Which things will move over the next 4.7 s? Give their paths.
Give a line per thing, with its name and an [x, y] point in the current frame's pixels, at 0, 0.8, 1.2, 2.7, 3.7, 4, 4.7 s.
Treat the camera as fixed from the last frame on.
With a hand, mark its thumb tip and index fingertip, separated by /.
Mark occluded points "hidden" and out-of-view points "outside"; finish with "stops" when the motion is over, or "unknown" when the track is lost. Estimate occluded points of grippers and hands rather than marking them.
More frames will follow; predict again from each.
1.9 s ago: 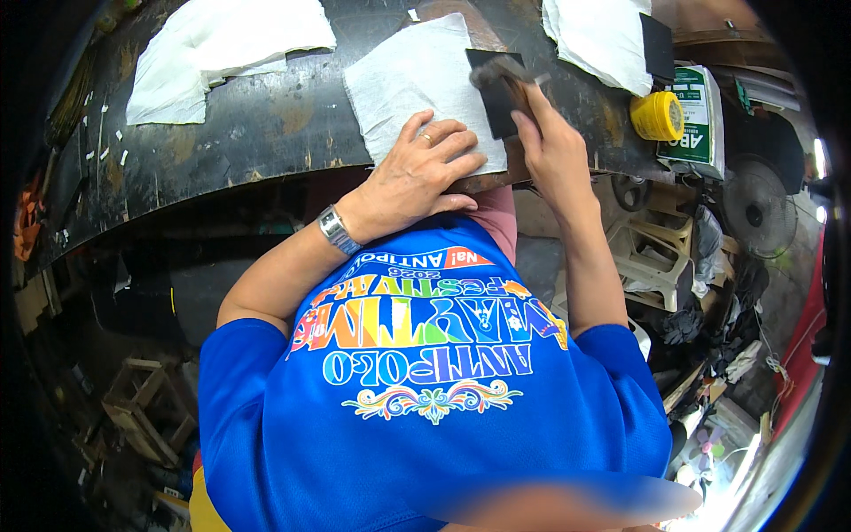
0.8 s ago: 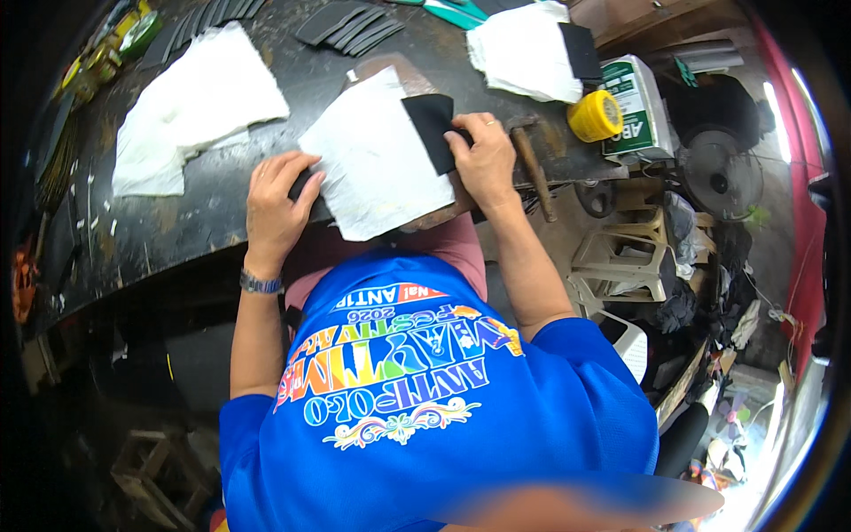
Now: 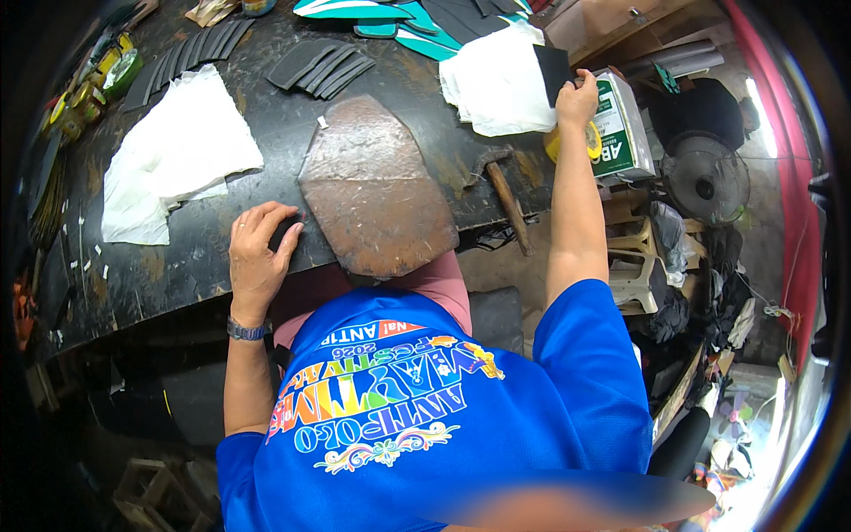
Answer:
white fabric sheet: hidden [168, 163] [188, 152] [376, 184] [353, 206] [345, 206] [357, 226]
black rectangular patch: hidden hidden hidden hidden [279, 74] [290, 66] [404, 154]
left hand: [297, 227]/[290, 211] [209, 195]/[202, 182] [230, 182]/[209, 160] [248, 157]/[231, 126] [330, 194]/[323, 170] [319, 179]/[312, 151] [384, 163]/[370, 103]
right hand: [571, 83]/[579, 71] [259, 162]/[224, 129] [257, 106]/[235, 72] [410, 244]/[378, 223] [304, 86]/[285, 49] [295, 50]/[278, 28] [417, 137]/[449, 62]

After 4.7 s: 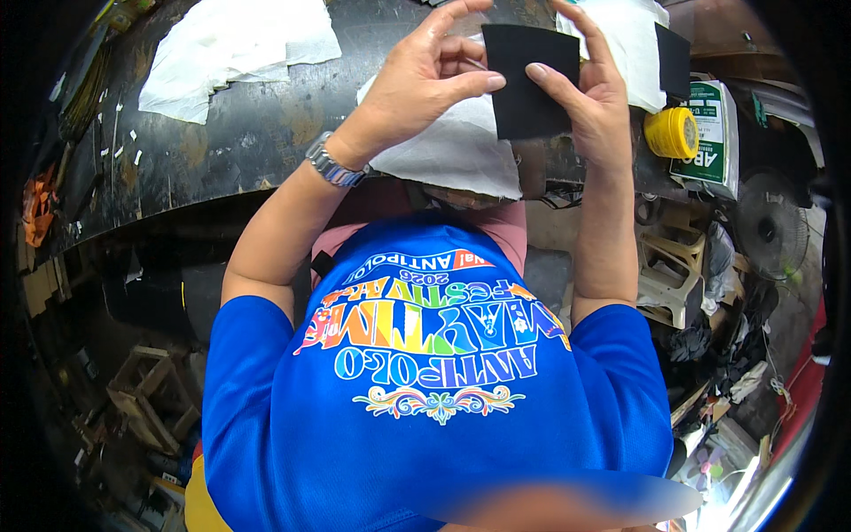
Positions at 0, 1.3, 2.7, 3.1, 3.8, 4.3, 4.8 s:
wooden-handled hammer: hidden hidden [603, 153] [543, 167] [521, 72] [525, 92] [579, 175]
white fabric sheet: [445, 144] [435, 120] [443, 119] stops
black rectangular patch: [532, 80] [521, 114] [514, 120] stops
left hand: [494, 84]/[490, 18] [487, 156]/[488, 86] [486, 176]/[487, 75] [480, 177]/[470, 78] [481, 180]/[466, 79] [483, 178]/[465, 77] [481, 177]/[476, 77]
right hand: [537, 68]/[584, 6] [520, 97]/[533, 52] [598, 162]/[617, 133] [539, 181]/[547, 152] [514, 76]/[518, 60] [520, 103]/[529, 96] [569, 187]/[579, 163]

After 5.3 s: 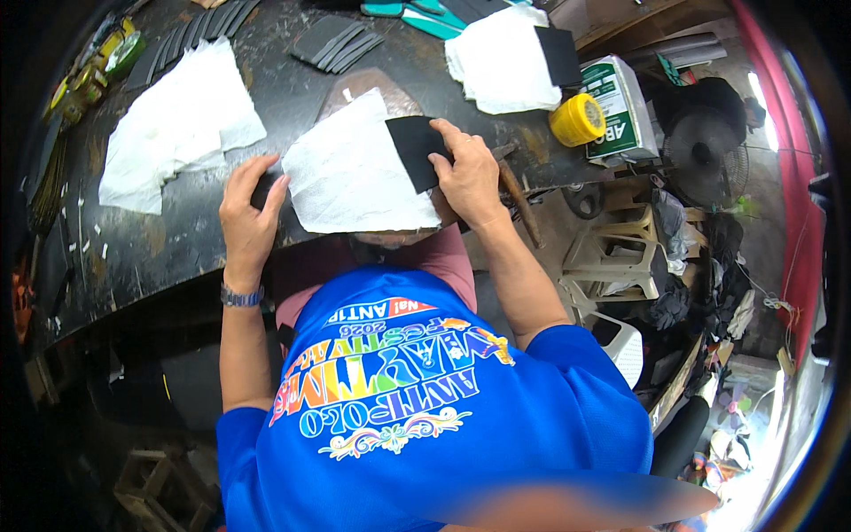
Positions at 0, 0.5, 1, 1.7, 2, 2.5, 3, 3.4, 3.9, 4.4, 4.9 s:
white fabric sheet: [356, 170] [506, 60] [507, 63] [487, 66] stops
black rectangular patch: [419, 150] [561, 54] [562, 46] [559, 57] stops
white fabric sheet: hidden hidden hidden [196, 116] [236, 123] [249, 119] [252, 115] [357, 175] [353, 186] [344, 175] [360, 180]
left hand: [286, 181]/[274, 159] [287, 186]/[280, 166] [295, 184]/[286, 167] [198, 143]/[174, 125] [202, 146]/[180, 129] [187, 143]/[167, 131] [178, 124]/[159, 102] [166, 128]/[138, 107] [180, 140]/[157, 114] [244, 137]/[227, 99] [376, 165]/[374, 120]
right hand: [435, 157]/[436, 121] [568, 58]/[579, 42] [568, 64]/[576, 36] [261, 119]/[227, 108] [351, 128]/[307, 110] [342, 156]/[328, 96] [275, 101]/[289, 48] [401, 172]/[405, 109] [404, 186]/[384, 129] [387, 189]/[379, 126] [399, 74]/[405, 27]

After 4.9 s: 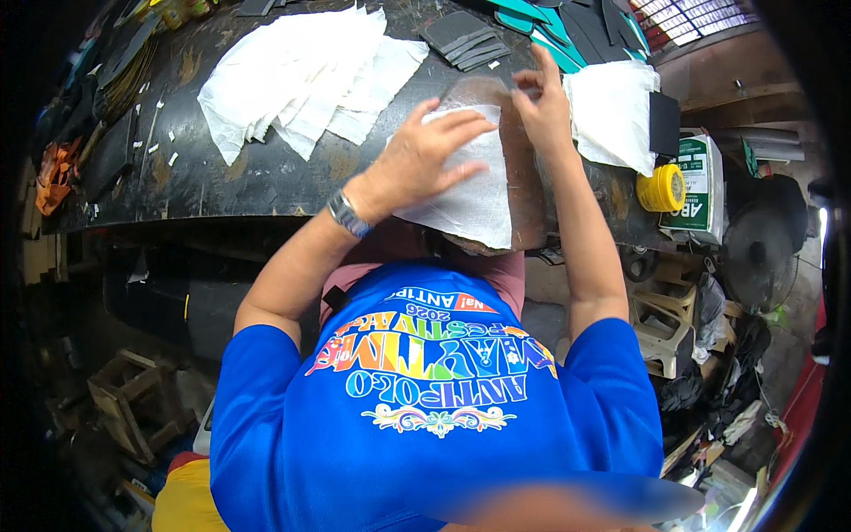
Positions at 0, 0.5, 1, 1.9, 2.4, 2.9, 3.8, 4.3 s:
black rectangular patch: hidden hidden [493, 8] [550, 149] [522, 174] stops
left hand: [478, 171]/[490, 129] [474, 94]/[465, 68] [480, 75]/[466, 54] [494, 173]/[491, 129] [486, 214]/[487, 141] stops
right hand: [517, 91]/[535, 48] [420, 37]/outside [485, 5]/outside [555, 153]/[581, 124] [532, 179]/[556, 146] [532, 178]/[556, 145] [524, 179]/[542, 147] [519, 187]/[536, 147]

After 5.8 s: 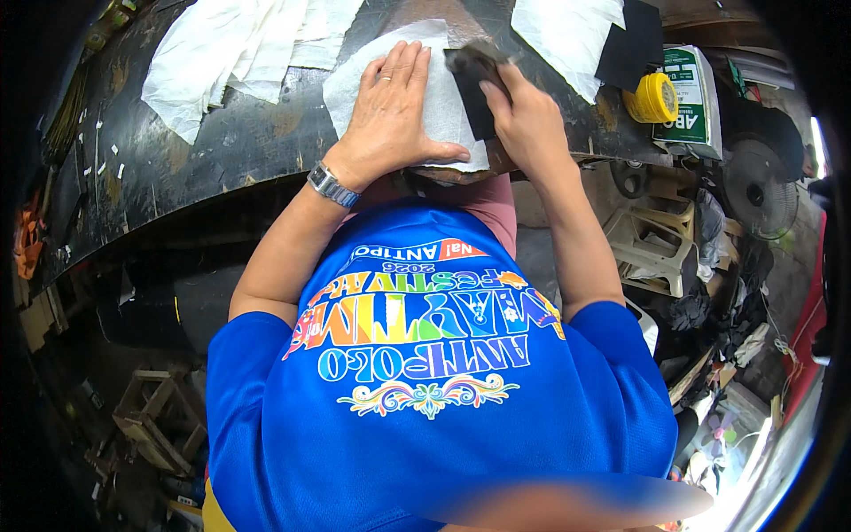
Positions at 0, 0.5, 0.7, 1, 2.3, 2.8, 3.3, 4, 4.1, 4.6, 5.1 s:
wooden-handled hammer: [488, 74] [564, 134] [568, 133] [572, 156] stops
white fabric sheet: [403, 100] [403, 100] [403, 100] [411, 98] [567, 29] stops
black rectangular patch: [475, 104] [475, 104] [475, 104] [484, 95] [617, 63] stops
white fabric sheet: hidden hidden hidden hidden [191, 52] [191, 64] [388, 134] [423, 114] [420, 111] [412, 116] [421, 119]
left hand: [461, 149]/[427, 48] [421, 68]/[416, 34] [414, 37]/[407, 18] [436, 29]/[438, 15] [305, 49]/[283, 11] [226, 61]/[195, 40] [346, 72]/[340, 45] [435, 104]/[443, 61] [426, 87]/[435, 47] [394, 23]/[394, 12] [396, 19]/[390, 14]
right hand: [487, 91]/[492, 65] [554, 138]/[569, 122] [551, 134]/[570, 114] [485, 83]/[509, 25] [334, 30]/outside [324, 67]/[280, 55] [486, 116]/[465, 89] [483, 140]/[505, 67] [485, 143]/[501, 70] [493, 140]/[538, 82] [495, 161]/[520, 106]

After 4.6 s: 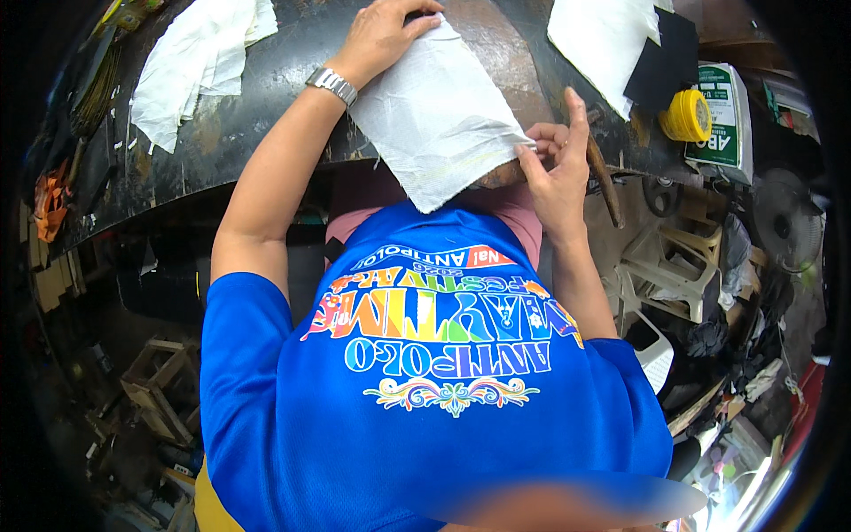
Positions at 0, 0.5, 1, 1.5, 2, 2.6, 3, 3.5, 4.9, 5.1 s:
white fabric sheet: [436, 117] [447, 120] [437, 114] [422, 102] [422, 102] [422, 102] [431, 108] [432, 108] stops
black rectangular patch: hidden hidden hidden outside outside [533, 18] [518, 78] [508, 77] stops
left hand: [430, 22]/[430, 11] [432, 18]/[427, 12] [437, 10]/[435, 6] outside outside [460, 80]/[447, 38] [465, 122]/[459, 72] [480, 112]/[471, 54] [479, 136]/[477, 56] [479, 138]/[477, 54]
right hand: [523, 146]/[570, 90] [524, 167]/[552, 114] [522, 171]/[547, 125] [516, 162]/[516, 114] [486, 122]/[488, 76] [545, 34]/[577, 0] [536, 62]/[544, 21] [526, 62]/[528, 23] [512, 76]/[521, 9] [543, 91]/[577, 39]

